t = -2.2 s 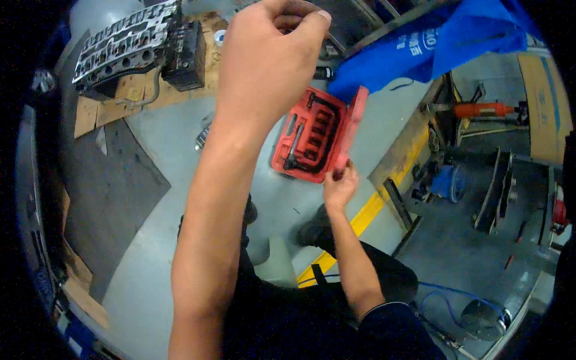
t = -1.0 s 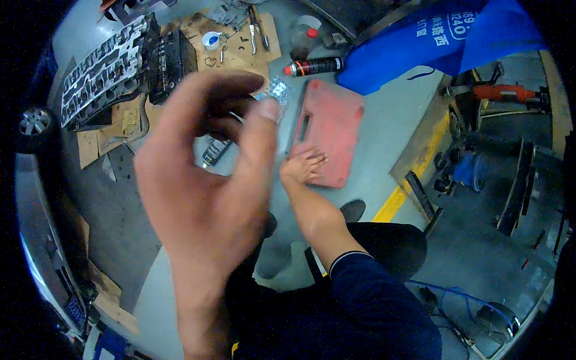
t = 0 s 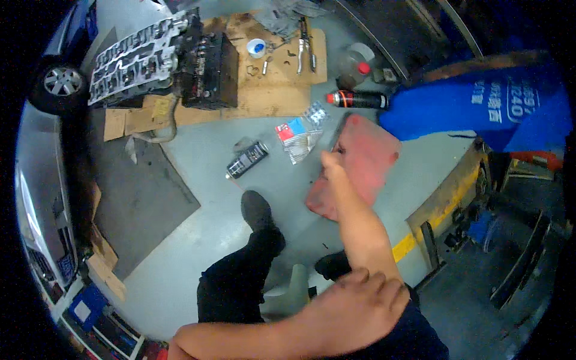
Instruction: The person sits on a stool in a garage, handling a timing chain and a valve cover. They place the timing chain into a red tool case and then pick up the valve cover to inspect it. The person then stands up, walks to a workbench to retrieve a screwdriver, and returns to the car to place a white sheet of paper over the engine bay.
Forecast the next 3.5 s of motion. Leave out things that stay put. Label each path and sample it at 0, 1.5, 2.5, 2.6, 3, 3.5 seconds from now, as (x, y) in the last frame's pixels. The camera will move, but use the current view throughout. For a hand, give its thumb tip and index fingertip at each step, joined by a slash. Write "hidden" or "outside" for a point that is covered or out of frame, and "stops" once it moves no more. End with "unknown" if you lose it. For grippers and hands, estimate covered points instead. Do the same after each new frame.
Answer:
red plastic tool case: (357, 166) (99, 256) (86, 292) (90, 293) (100, 315) (101, 338)
left hand: (385, 309)/(390, 290) outside (154, 354)/(157, 353) (137, 352)/(139, 350) outside (144, 359)/(146, 359)
right hand: (320, 152)/(327, 150) (115, 283)/(116, 263) (83, 293)/(82, 287) (83, 291)/(83, 285) (98, 317)/(98, 312) (103, 340)/(102, 338)

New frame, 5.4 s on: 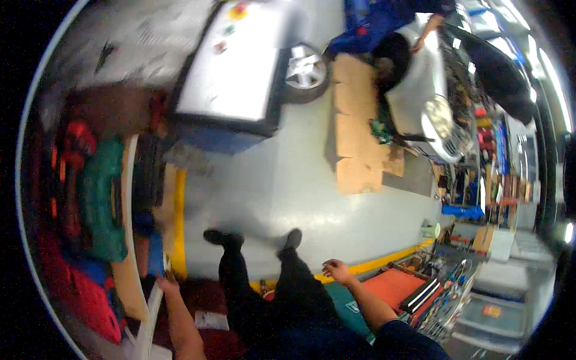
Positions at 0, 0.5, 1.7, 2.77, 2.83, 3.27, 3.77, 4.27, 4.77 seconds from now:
left hand: (153, 273)/(160, 268) (299, 222)/(295, 226) (418, 212)/(415, 213) (450, 189)/(448, 187) (453, 189)/(450, 187) (448, 173)/(446, 172) (460, 174)/(457, 174) (459, 174)/(457, 172) (461, 201)/(459, 201)
right hand: (323, 264)/(322, 265) (352, 256)/(348, 255) (368, 260)/(364, 263) (422, 237)/(420, 238) (424, 234)/(422, 235) (457, 212)/(455, 211) (471, 205)/(470, 204) (478, 202)/(475, 200) (476, 204)/(473, 202)

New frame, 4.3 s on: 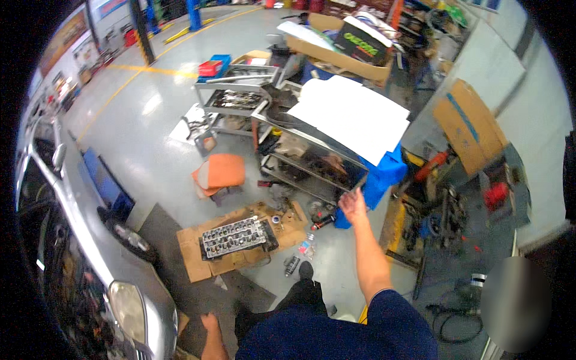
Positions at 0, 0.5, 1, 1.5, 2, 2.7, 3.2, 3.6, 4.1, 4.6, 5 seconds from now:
white folded cardboard sheet: (351, 117) (360, 120) (357, 100) (182, 311) outside hidden (83, 331) (90, 329) (85, 323) (87, 323) (89, 319)
left hand: (211, 311)/(207, 310) (266, 357)/outside (266, 340)/(265, 342) outside/(206, 358) outside unknown
right hand: (359, 188)/(348, 192) (377, 147)/(368, 150) (390, 141)/(381, 135) (264, 321)/(252, 300) outside outside (100, 346)/(102, 343) (109, 341)/(113, 342) (110, 332)/(111, 326) (116, 339)/(118, 331) (104, 332)/(101, 320)

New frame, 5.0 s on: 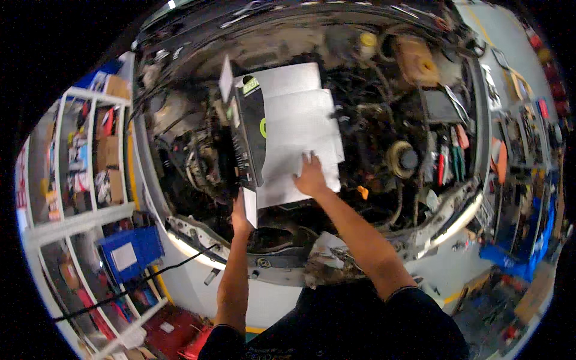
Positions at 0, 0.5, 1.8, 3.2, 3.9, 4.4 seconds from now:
white folded cardboard sheet: (279, 137) (252, 141) (265, 138) (357, 295) stops
left hand: (253, 207)/(242, 191) (234, 216)/(236, 218) (225, 210)/(205, 207) (357, 311)/(356, 307) unknown
right hand: (292, 177)/(305, 154) (293, 174)/(296, 142) (325, 249)/(328, 229) (452, 295)/(452, 293) (403, 311)/(403, 309) (406, 307)/(405, 305)

